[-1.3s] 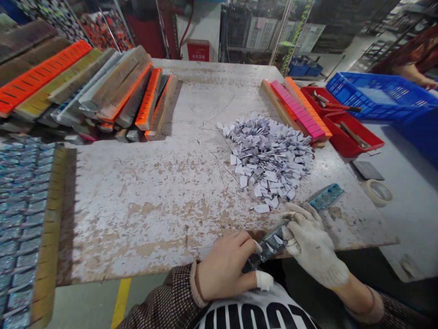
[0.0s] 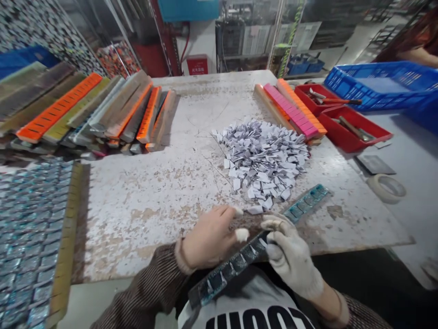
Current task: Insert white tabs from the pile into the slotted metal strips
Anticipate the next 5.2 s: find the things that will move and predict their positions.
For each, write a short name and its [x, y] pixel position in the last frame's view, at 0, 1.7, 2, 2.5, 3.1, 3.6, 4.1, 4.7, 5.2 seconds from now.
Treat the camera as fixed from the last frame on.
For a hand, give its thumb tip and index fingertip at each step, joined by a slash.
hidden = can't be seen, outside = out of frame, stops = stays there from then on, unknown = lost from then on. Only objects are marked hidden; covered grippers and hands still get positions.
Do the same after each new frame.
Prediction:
teal slotted strip: [259, 247] hidden [293, 220] [254, 251] [257, 247] [260, 244] [261, 242] [254, 249] [253, 252]
white tab: [255, 209] [280, 253] [281, 280] [264, 244] [265, 242] hidden hidden hidden hidden
left hand: [240, 229]/[239, 222] [285, 262]/[261, 270] [305, 308]/[257, 288] [257, 281]/[243, 256] [250, 282]/[243, 256] [256, 217]/[259, 212] [263, 206]/[267, 205] [248, 219]/[249, 218] [244, 215]/[241, 212]

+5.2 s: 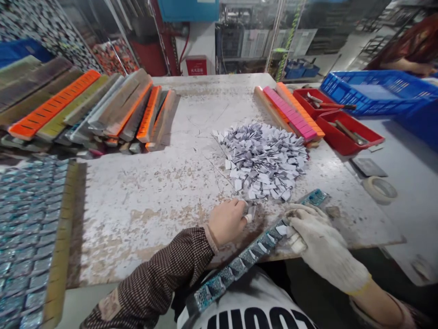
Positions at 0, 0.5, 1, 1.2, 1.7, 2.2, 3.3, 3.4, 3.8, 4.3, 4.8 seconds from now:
teal slotted strip: [255, 252] [254, 250] [253, 254] [253, 252] [255, 250] [254, 246] [246, 259] [243, 261] [245, 264] [245, 267] [242, 267]
white tab: hidden hidden hidden hidden hidden [262, 183] [283, 227] [287, 225] [277, 231] [275, 233] [268, 234]
left hand: [246, 216]/[243, 213] [249, 214]/[247, 211] [251, 200]/[247, 197] [255, 199]/[252, 195] [274, 189]/[271, 184] [260, 185]/[262, 183] [283, 232]/[262, 237] [274, 233]/[254, 236] [260, 251]/[256, 248] [259, 251]/[255, 246] [257, 253]/[255, 246]
right hand: [292, 228]/[286, 229] [285, 227]/[281, 227] [283, 227]/[276, 224] [281, 227]/[278, 227] [280, 226]/[280, 230] [270, 230]/[271, 236] [292, 224]/[286, 227] [296, 224]/[292, 227] [283, 228]/[280, 230] [282, 227]/[282, 231] [275, 226]/[273, 232]

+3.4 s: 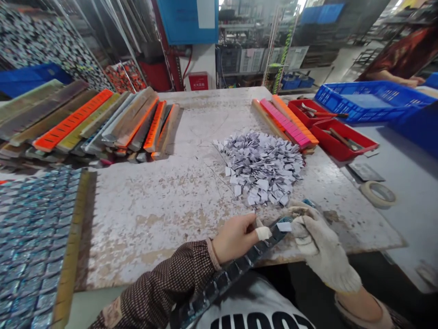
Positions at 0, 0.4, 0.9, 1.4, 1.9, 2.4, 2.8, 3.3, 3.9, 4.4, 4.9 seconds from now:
teal slotted strip: [243, 263] [245, 267] [245, 271] [243, 271] [236, 261] [237, 258] [227, 269] [231, 269] [231, 272] [241, 263] [242, 262]
white tab: [284, 227] [275, 234] [274, 236] [267, 237] hidden hidden hidden hidden hidden hidden hidden
white tab: hidden hidden hidden hidden hidden [251, 193] [261, 206] [270, 235] [265, 237] hidden hidden
left hand: [271, 234]/[253, 238] [260, 254]/[255, 250] [258, 254]/[255, 249] [257, 256]/[255, 249] [251, 200]/[246, 193] [249, 195]/[254, 191] [260, 207]/[258, 202] [252, 247]/[254, 244] [251, 251]/[252, 246] [259, 215]/[258, 206] [233, 203]/[236, 200]
right hand: [292, 226]/[288, 229] [281, 231]/[278, 233] [280, 230]/[281, 234] [274, 229]/[272, 235] [264, 238]/[268, 244] [291, 218]/[290, 220] [269, 204]/[266, 207] [278, 234]/[276, 236] [267, 232]/[266, 236] [288, 228]/[287, 227] [292, 227]/[293, 227]

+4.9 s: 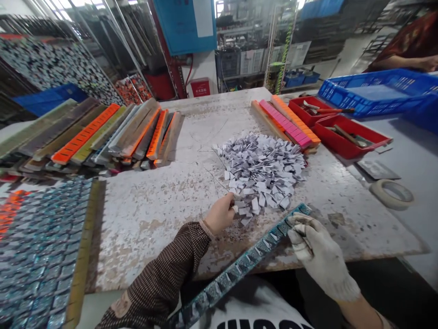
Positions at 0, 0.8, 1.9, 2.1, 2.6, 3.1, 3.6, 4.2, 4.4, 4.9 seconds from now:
teal slotted strip: [240, 268] [236, 271] [236, 279] [234, 281] [233, 282] [231, 273] [231, 273] [230, 273] [229, 276] [228, 278]
white tab: [237, 204] [265, 227] [281, 232] [283, 231] [282, 232] hidden hidden hidden hidden hidden
white tab: hidden hidden hidden hidden hidden [241, 205] [247, 214] [281, 229] [280, 230] [278, 231]
left hand: [233, 207]/[236, 204] [265, 228]/[262, 229] [265, 263]/[263, 250] [265, 263]/[263, 249] [265, 264]/[262, 250] [236, 211]/[239, 206] [238, 217]/[245, 214] [254, 244]/[254, 236] [253, 253]/[254, 247] [250, 244]/[251, 241]
right hand: [291, 232]/[293, 232] [277, 227]/[272, 225] [287, 231]/[284, 230] [287, 230]/[284, 230] [284, 230]/[284, 229] [275, 234]/[278, 242] [276, 220]/[276, 218] [292, 226]/[292, 229] [292, 227]/[289, 230] [280, 226]/[280, 232]

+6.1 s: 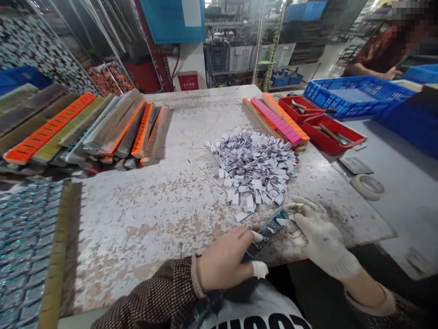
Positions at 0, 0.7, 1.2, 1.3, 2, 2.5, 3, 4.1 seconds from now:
teal slotted strip: [252, 251] [231, 272] [233, 268] [233, 268] [229, 284] [254, 244] [258, 243] [258, 240]
white tab: hidden hidden [240, 198] [244, 204] [276, 240] [286, 216] [283, 212] [282, 214]
left hand: [268, 271]/[262, 245] [243, 225]/[241, 218] [236, 205]/[241, 198] [241, 208]/[246, 204] [265, 248]/[258, 255] [261, 270]/[252, 244] [252, 263]/[251, 246] [253, 262]/[252, 245]
right hand: [291, 220]/[289, 221] [278, 219]/[281, 225] [292, 220]/[292, 218] [288, 219]/[288, 215] [288, 240]/[278, 234] [299, 217]/[295, 218] [289, 209]/[284, 208] [284, 211]/[281, 213]

